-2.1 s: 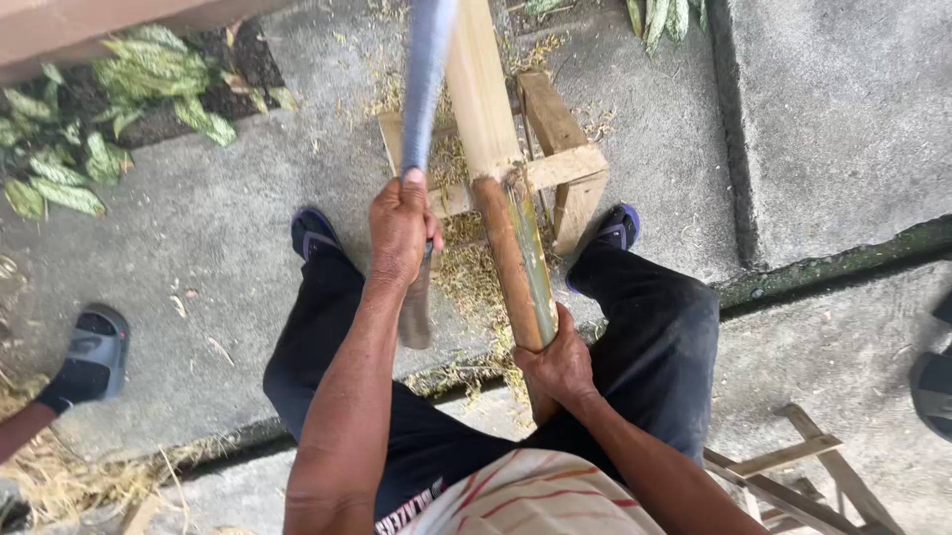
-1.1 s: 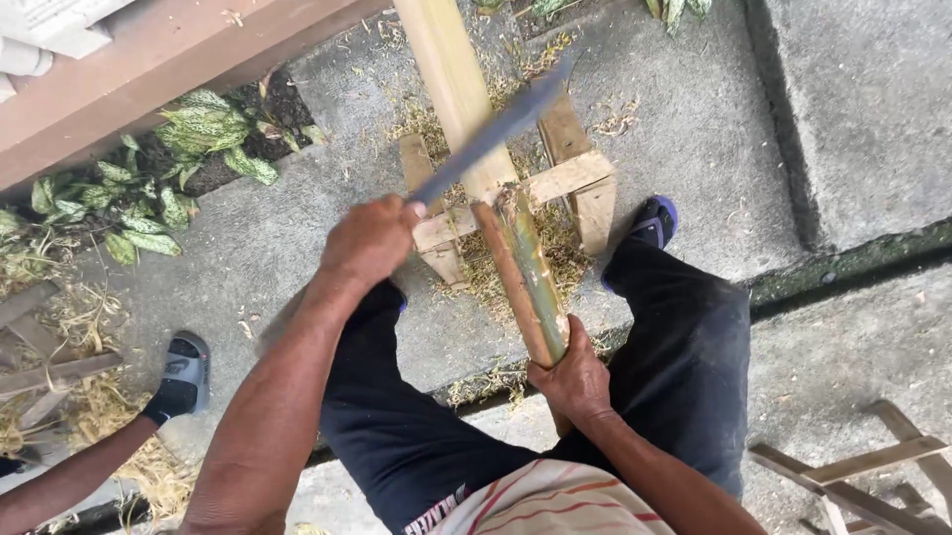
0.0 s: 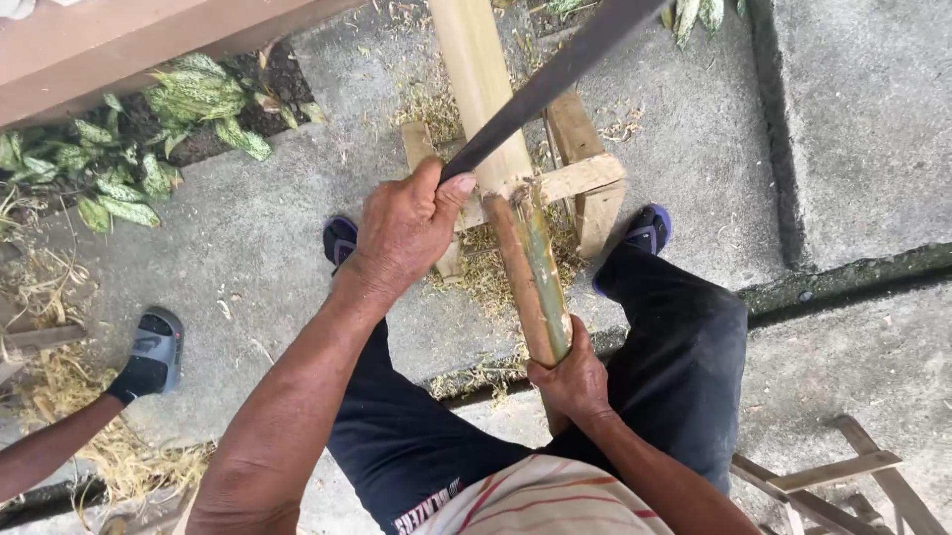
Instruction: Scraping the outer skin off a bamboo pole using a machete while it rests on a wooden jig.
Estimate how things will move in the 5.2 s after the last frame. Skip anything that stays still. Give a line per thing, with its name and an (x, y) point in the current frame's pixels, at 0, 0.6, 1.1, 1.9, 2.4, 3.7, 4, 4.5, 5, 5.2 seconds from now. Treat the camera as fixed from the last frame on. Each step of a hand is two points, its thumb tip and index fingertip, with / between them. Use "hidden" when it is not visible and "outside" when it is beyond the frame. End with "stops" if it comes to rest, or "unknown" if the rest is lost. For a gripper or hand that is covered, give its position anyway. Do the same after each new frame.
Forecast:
machete with wooden handle: (479, 146) (485, 169) (479, 182) (433, 289) (450, 300) (475, 211) (375, 132) (473, 181) (481, 208) (461, 177)
partly scraped bamboo pole: (512, 193) (509, 191) (508, 191) (495, 162) (513, 167) stops
left hand: (469, 179)/(441, 190) (465, 204)/(441, 207) (463, 220)/(439, 223) (440, 320)/(439, 328) (458, 326)/(457, 331) (468, 243)/(449, 225) (413, 180)/(410, 167) (459, 222)/(446, 211) (475, 246)/(459, 235) (476, 235)/(471, 228)
right hand: (533, 364)/(579, 313) (536, 360)/(579, 307) (535, 362)/(581, 308) (546, 350)/(558, 301) (587, 283)/(581, 273) (538, 362)/(581, 304) (539, 363)/(578, 309) stops

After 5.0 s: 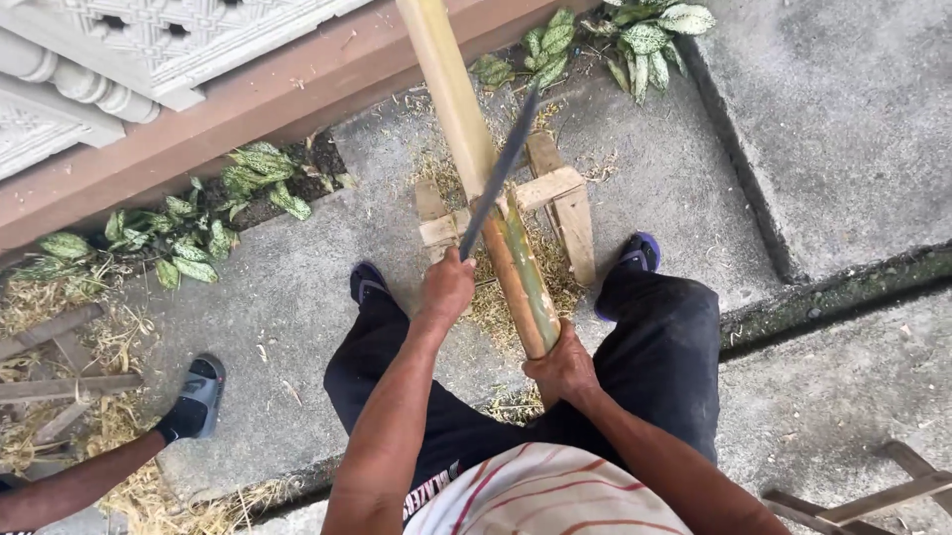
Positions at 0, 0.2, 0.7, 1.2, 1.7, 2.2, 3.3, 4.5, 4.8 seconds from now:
machete with wooden handle: (473, 232) (451, 198) (467, 228) (468, 288) (495, 303) (457, 234) (474, 253) (478, 228) (458, 236)
left hand: (469, 263)/(457, 256) (465, 241)/(462, 242) (472, 259)/(455, 254) (482, 286)/(468, 289) (475, 319)/(458, 312) (424, 254)/(416, 236) (454, 283)/(448, 273) (480, 273)/(459, 259) (464, 291)/(449, 283)

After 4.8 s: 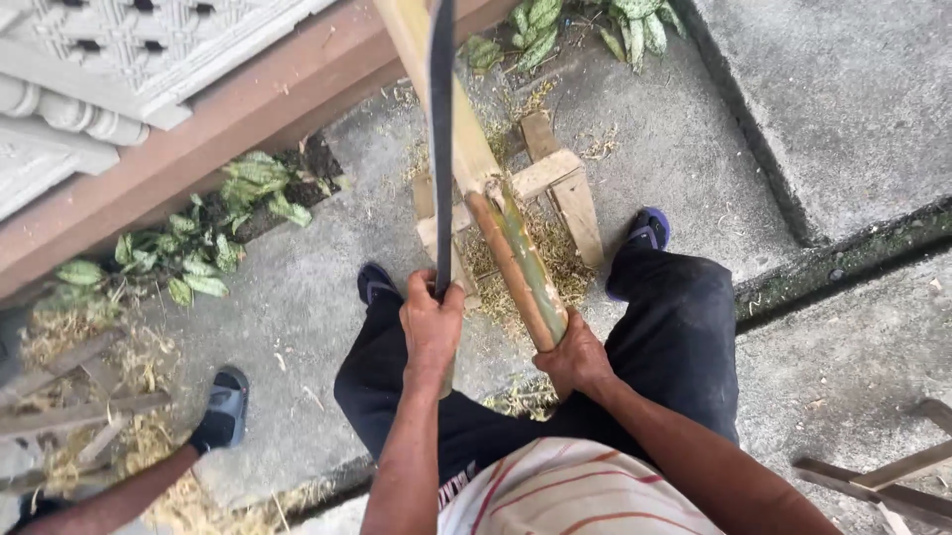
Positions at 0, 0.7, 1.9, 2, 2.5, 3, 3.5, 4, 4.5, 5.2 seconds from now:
machete with wooden handle: (443, 238) (525, 309) (392, 180) (394, 183) (385, 181) (457, 242) (464, 239) (462, 236) (459, 234) (368, 207)
partly scraped bamboo pole: (488, 192) (480, 203) (479, 192) (476, 192) (461, 197) (479, 193) (483, 199) (485, 202) (464, 211) (461, 203)
small bamboo chip: hidden (491, 203) (504, 199) (505, 196) (600, 124) hidden hidden hidden hidden hidden
left hand: (456, 292)/(440, 286) (524, 357)/(512, 332) (431, 216)/(415, 203) (430, 218)/(414, 204) (415, 214)/(398, 194) (468, 270)/(472, 282) (472, 264)/(475, 271) (467, 257)/(467, 273) (461, 255)/(467, 273) (381, 222)/(399, 231)
right hand: (540, 357)/(571, 310) (534, 269)/(526, 292) (503, 220)/(516, 196) (507, 212)/(516, 194) (600, 142)/(608, 113) (520, 351)/(565, 298) (525, 353)/(563, 298) (529, 355)/(566, 299) (511, 348)/(549, 299) (513, 342)/(550, 293)

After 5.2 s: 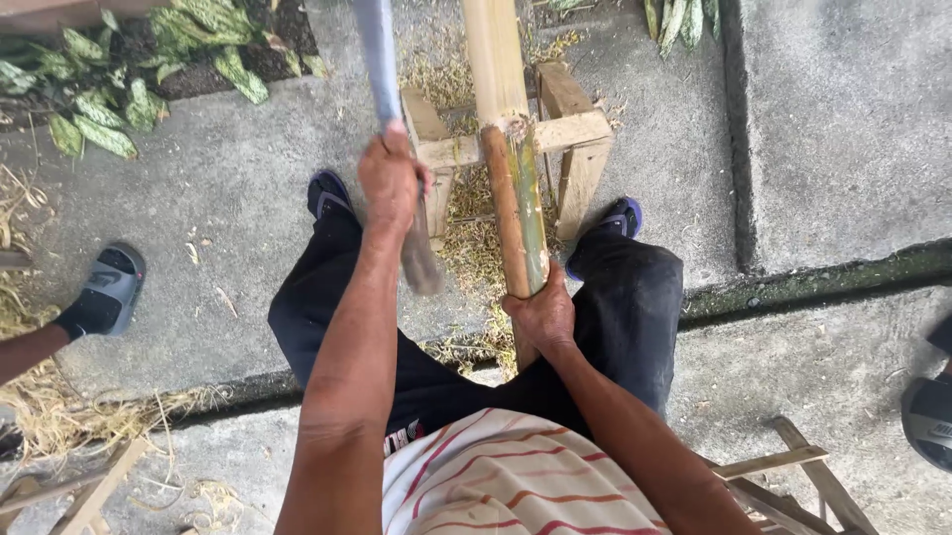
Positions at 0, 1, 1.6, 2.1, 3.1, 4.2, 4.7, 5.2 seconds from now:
machete with wooden handle: (387, 101) (452, 143) (424, 123) (452, 146) (445, 113) (446, 110) (454, 145) (407, 95)
partly scraped bamboo pole: (507, 137) (510, 121) (509, 125) (511, 118) (510, 125) (517, 123) stops
left hand: (399, 126)/(414, 142) (440, 172)/(439, 183) (419, 164)/(427, 179) (439, 179)/(443, 190) (435, 153)/(430, 171) (433, 136)/(433, 154) (445, 177)/(422, 172) (426, 136)/(426, 162)

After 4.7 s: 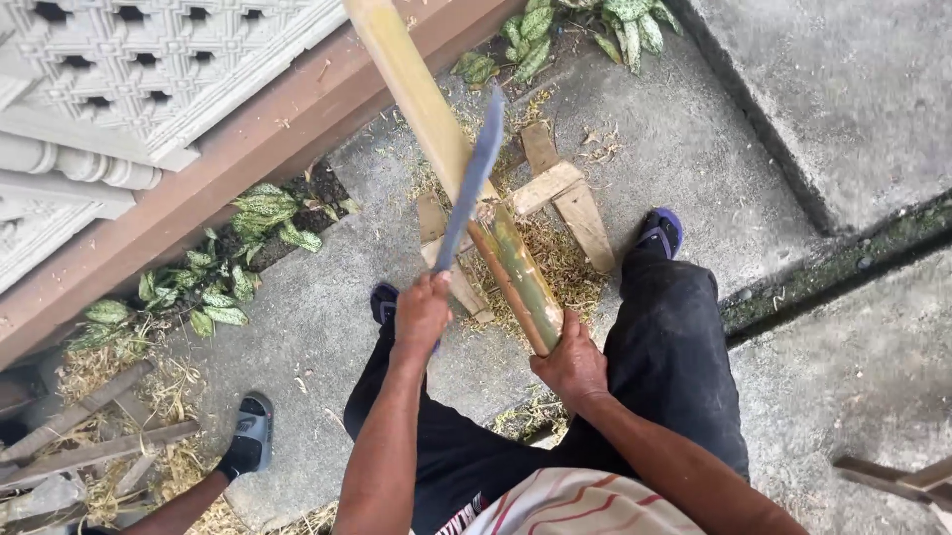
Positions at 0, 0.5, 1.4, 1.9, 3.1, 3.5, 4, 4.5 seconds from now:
machete with wooden handle: (449, 245) (396, 223) (428, 241) (448, 258) (398, 235) (388, 231) (461, 268) (473, 301)
left hand: (448, 273)/(431, 274) (418, 248)/(428, 267) (438, 267)/(441, 283) (443, 282)/(442, 299) (417, 262)/(426, 278) (412, 269)/(418, 270) (450, 286)/(450, 304) (480, 323)/(485, 342)

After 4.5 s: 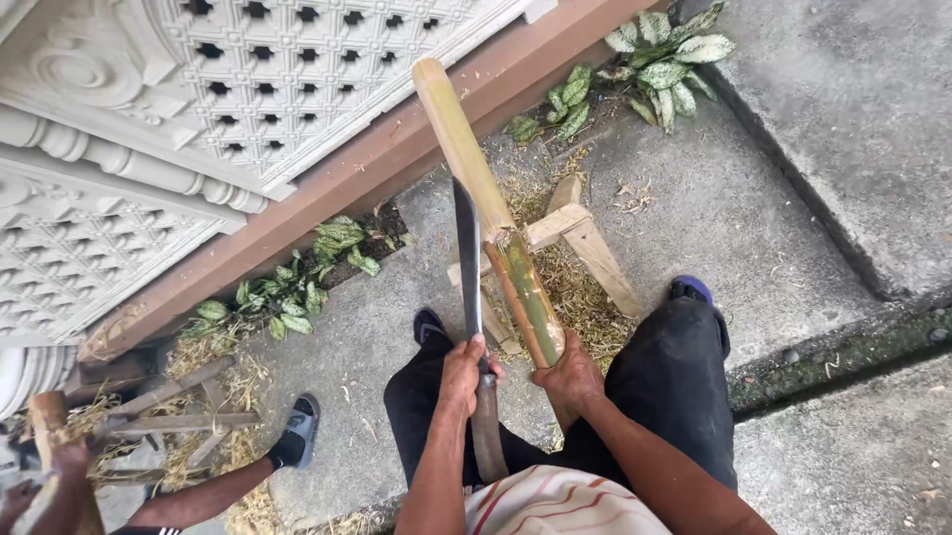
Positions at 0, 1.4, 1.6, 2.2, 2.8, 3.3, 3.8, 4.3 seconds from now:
machete with wooden handle: (473, 312) (511, 334) (511, 329) (499, 319) (486, 345) (488, 329) (473, 328) (453, 317)
partly scraped bamboo pole: (501, 241) (519, 262) (524, 255) (510, 243) (522, 239) (528, 242) (496, 253) (489, 247)
left hand: (478, 331)/(483, 350) (541, 350)/(527, 348) (538, 345)/(528, 342) (510, 323)/(517, 334) (500, 352)/(507, 356) (501, 338)/(514, 345) (485, 340)/(500, 350) (464, 331)/(480, 349)
right hand: (531, 379)/(568, 326) (542, 380)/(576, 331) (541, 379)/(576, 331) (545, 374)/(578, 325) (602, 364)/(570, 370) (545, 369)/(585, 327) (524, 377)/(566, 331) (529, 388)/(572, 329)

